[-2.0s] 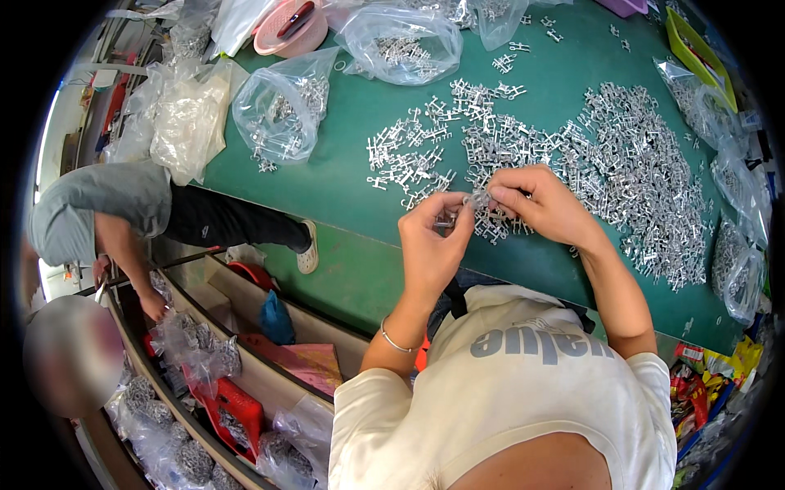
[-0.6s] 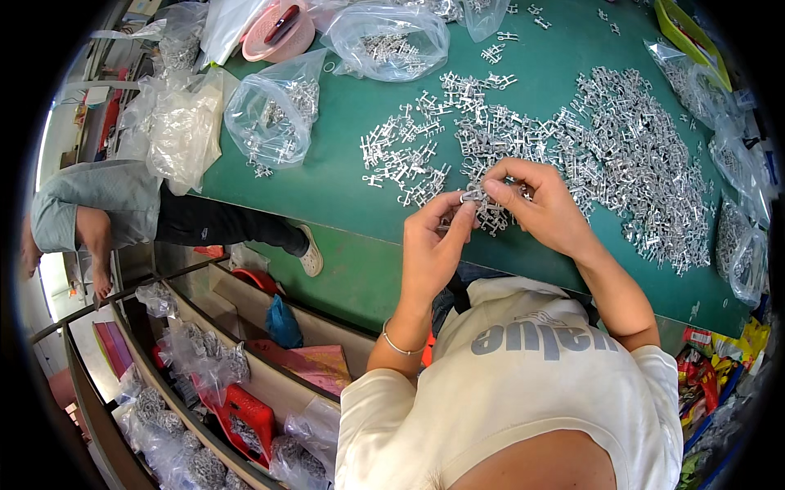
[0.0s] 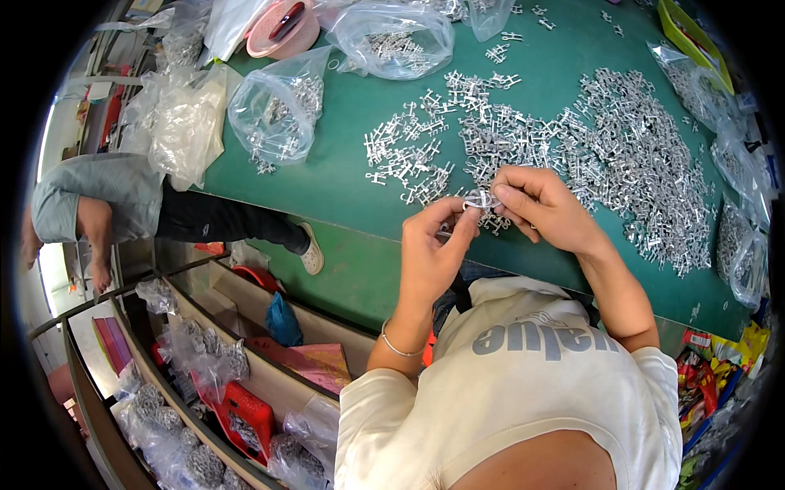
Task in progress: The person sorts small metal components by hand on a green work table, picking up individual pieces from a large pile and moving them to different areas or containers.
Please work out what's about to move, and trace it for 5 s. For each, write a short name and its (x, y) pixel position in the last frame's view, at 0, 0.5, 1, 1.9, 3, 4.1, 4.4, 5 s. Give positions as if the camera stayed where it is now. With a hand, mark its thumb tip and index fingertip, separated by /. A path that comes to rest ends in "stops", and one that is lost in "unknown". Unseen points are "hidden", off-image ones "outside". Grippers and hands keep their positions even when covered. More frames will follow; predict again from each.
small silver metal clip: (478, 201) (482, 205) (482, 213) (432, 163) hidden hidden hidden hidden
bunch of silver metal clips: (446, 228) (454, 239) (456, 235) (424, 228) (480, 201) (492, 203) (501, 200) (511, 192)
left hand: (471, 210)/(474, 209) (476, 214)/(473, 211) (481, 221)/(479, 218) (432, 215)/(434, 211) (474, 207)/(478, 179) (480, 210)/(487, 193) (482, 206)/(483, 188) (505, 208)/(507, 191)
right hand: (496, 191)/(501, 211) (494, 190)/(501, 206) (498, 203)/(502, 208) (439, 162)/(442, 155) (491, 187)/(480, 189) (513, 202)/(513, 210) (519, 187)/(523, 204) (533, 186)/(541, 204)

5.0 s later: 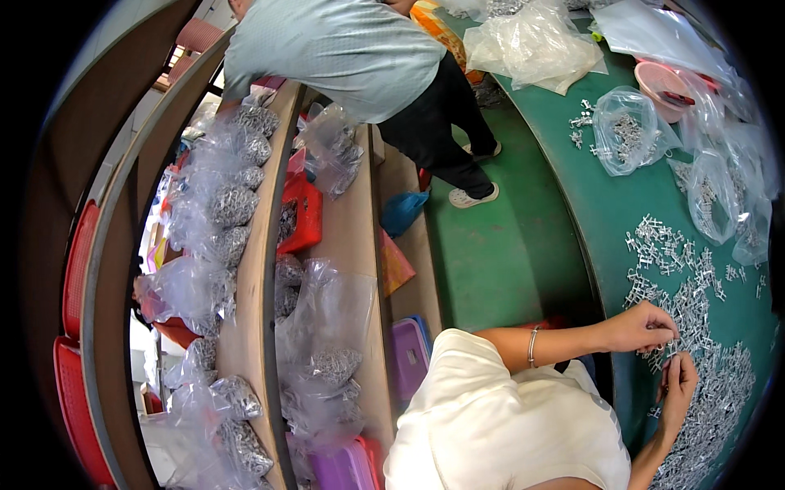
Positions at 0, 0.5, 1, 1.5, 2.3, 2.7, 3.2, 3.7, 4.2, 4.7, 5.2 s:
bunch of silver metal clips: (670, 344) (671, 350) (663, 358) (662, 355) (660, 353) (655, 356) (658, 360) (656, 358) (646, 358) (649, 351) (659, 363)
left hand: (663, 347)/(671, 341) (662, 358)/(679, 342) (663, 351)/(671, 346) (655, 350)/(669, 343) (655, 358)/(667, 344) (658, 340)/(664, 346) (655, 346)/(662, 347) (651, 348)/(658, 347) (646, 351)/(649, 356) (650, 340)/(654, 344) (660, 353)/(663, 357)
right hand: (677, 356)/(667, 370) (675, 366)/(665, 374) (667, 372)/(654, 377) (664, 372)/(652, 376) (664, 373)/(659, 378) (655, 371)/(652, 373) (668, 370)/(652, 382) (668, 362)/(649, 376) (655, 367)/(646, 375) (651, 368)/(653, 368) (666, 370)/(660, 374)

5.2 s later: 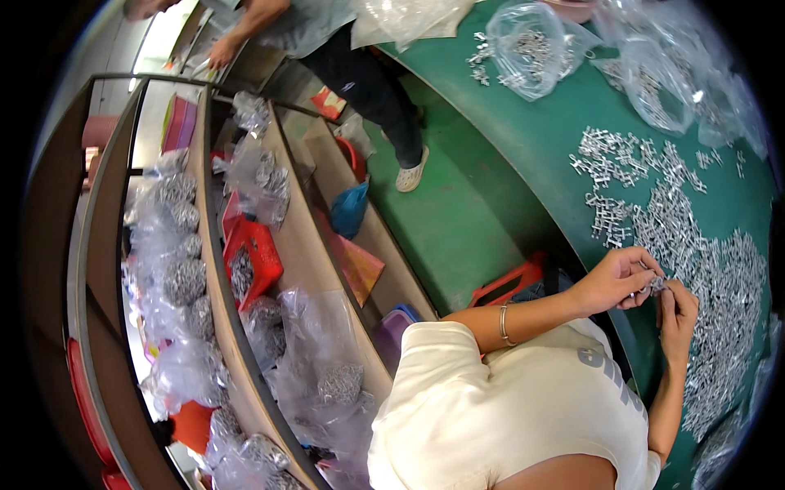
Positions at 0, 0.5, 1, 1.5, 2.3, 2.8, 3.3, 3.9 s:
bunch of silver metal clips: (655, 284) (657, 288) (649, 274) (650, 281) (643, 281) (640, 285) (637, 293) (628, 276)
left hand: (653, 275)/(657, 277) (653, 278)/(662, 284) (642, 288)/(659, 260) (640, 286)/(655, 268) (636, 290)/(651, 266) (631, 293)/(651, 274) (627, 303)/(641, 284) (619, 282)/(629, 266)
right hand: (666, 288)/(661, 292) (674, 285)/(665, 295) (670, 281)/(652, 298) (662, 292)/(647, 308) (651, 299)/(636, 316) (646, 303)/(639, 304) (648, 303)/(639, 319) (648, 293)/(648, 293)

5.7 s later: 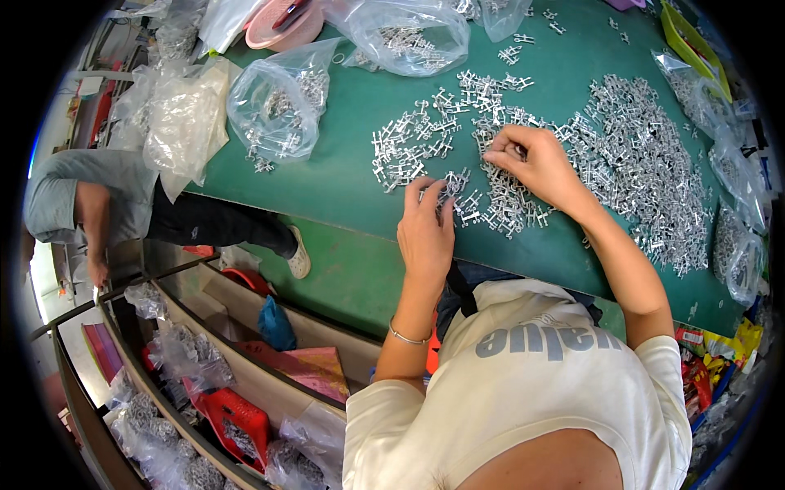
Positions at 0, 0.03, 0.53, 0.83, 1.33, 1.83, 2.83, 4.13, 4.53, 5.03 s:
bunch of silver metal clips: (442, 201) (442, 201) (463, 211) (462, 216) (463, 228) (454, 224) (450, 225) (467, 218) (475, 212) (465, 230)
small silver metal clip: (486, 154) (488, 153) (496, 191) (501, 188) (506, 189) (496, 192) (499, 197) (465, 113) hidden hidden
small handful of silver metal clips: hidden hidden hidden hidden hidden hidden hidden hidden (498, 176) (519, 174)
left hand: (452, 200)/(444, 184) (453, 200)/(445, 181) (485, 197)/(480, 183) (486, 198)/(488, 185) (484, 203)/(490, 188) (475, 204)/(481, 195) (473, 204)/(474, 196) (455, 204)/(468, 187) (465, 194)/(479, 179) (452, 210)/(466, 196)
right hand: (490, 157)/(503, 154) (491, 157)/(504, 157) (496, 178)/(497, 187) (509, 175)/(507, 190) (514, 174)/(499, 179) (513, 186)/(499, 192) (520, 191)/(526, 201) (470, 109)/(478, 124) (503, 167)/(503, 183) (488, 178)/(496, 168)

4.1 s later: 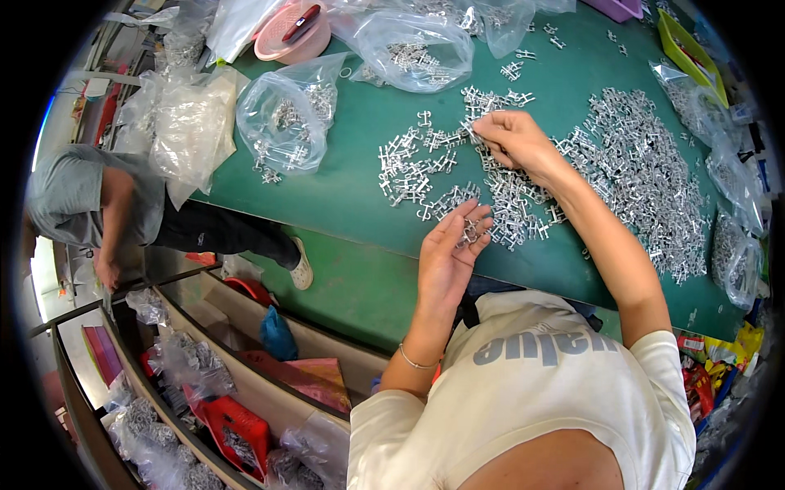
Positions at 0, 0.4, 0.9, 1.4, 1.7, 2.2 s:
bunch of silver metal clips: (471, 230) (479, 225) (468, 242) (473, 240) (474, 241) (486, 238)
small handful of silver metal clips: hidden (501, 189) (522, 187) (542, 185) (543, 196) (531, 212)
left hand: (460, 217)/(472, 200) (470, 207)/(482, 193) (457, 223)/(470, 209) (450, 223)/(479, 197) (477, 262)/(479, 192) (469, 238)/(488, 196)
right hand: (474, 123)/(482, 138) (506, 181)/(506, 197) (492, 192)/(499, 181) (539, 166)/(535, 174) (544, 178)/(540, 178) (544, 183)/(531, 177)

